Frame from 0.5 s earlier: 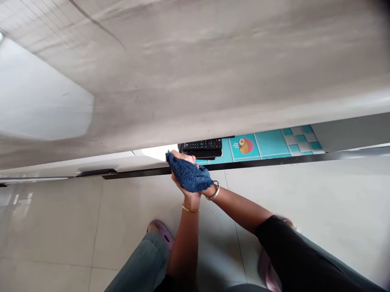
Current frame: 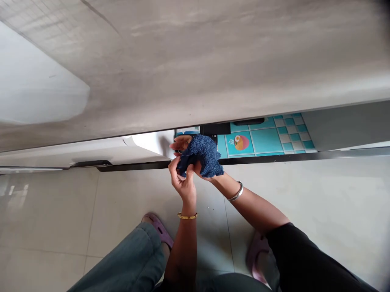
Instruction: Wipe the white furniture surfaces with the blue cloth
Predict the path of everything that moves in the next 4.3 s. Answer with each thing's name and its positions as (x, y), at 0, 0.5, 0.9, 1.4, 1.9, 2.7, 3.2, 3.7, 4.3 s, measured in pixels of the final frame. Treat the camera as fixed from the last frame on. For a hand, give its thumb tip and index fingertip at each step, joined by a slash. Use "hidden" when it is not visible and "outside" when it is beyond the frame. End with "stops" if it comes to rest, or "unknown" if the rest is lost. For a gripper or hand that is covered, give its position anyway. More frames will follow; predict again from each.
blue cloth: (202, 155) (180, 178) (177, 187) (193, 170) (190, 161) (174, 157) (167, 150) (160, 150) (164, 154)
left hand: (189, 165)/(181, 160) (154, 162)/(152, 162) (169, 167)/(170, 169) (202, 178)/(207, 172) (189, 169)/(178, 172) (170, 167)/(184, 154) (159, 155)/(172, 141) (152, 155)/(168, 139) (159, 156)/(179, 143)
right hand: (187, 147)/(178, 139) (198, 193)/(198, 189) (188, 213)/(175, 149) (182, 155)/(175, 159) (175, 157)/(176, 153) (167, 154)/(170, 146) (164, 147)/(171, 148) (158, 149)/(154, 148) (163, 160)/(155, 150)

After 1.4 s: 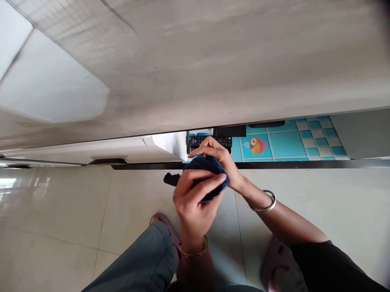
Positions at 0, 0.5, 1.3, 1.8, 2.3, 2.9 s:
blue cloth: (208, 172) (205, 162) (186, 158) (180, 151) (173, 151) (176, 155)
left hand: (219, 181)/(225, 175) (203, 171)/(192, 174) (182, 168)/(195, 155) (172, 156)/(184, 142) (166, 156)/(181, 140) (172, 157)/(191, 144)
right hand: (196, 157)/(189, 160) (189, 158)/(190, 154) (179, 155)/(183, 146) (176, 148)/(184, 149) (171, 149)/(168, 148) (174, 160)/(167, 150)

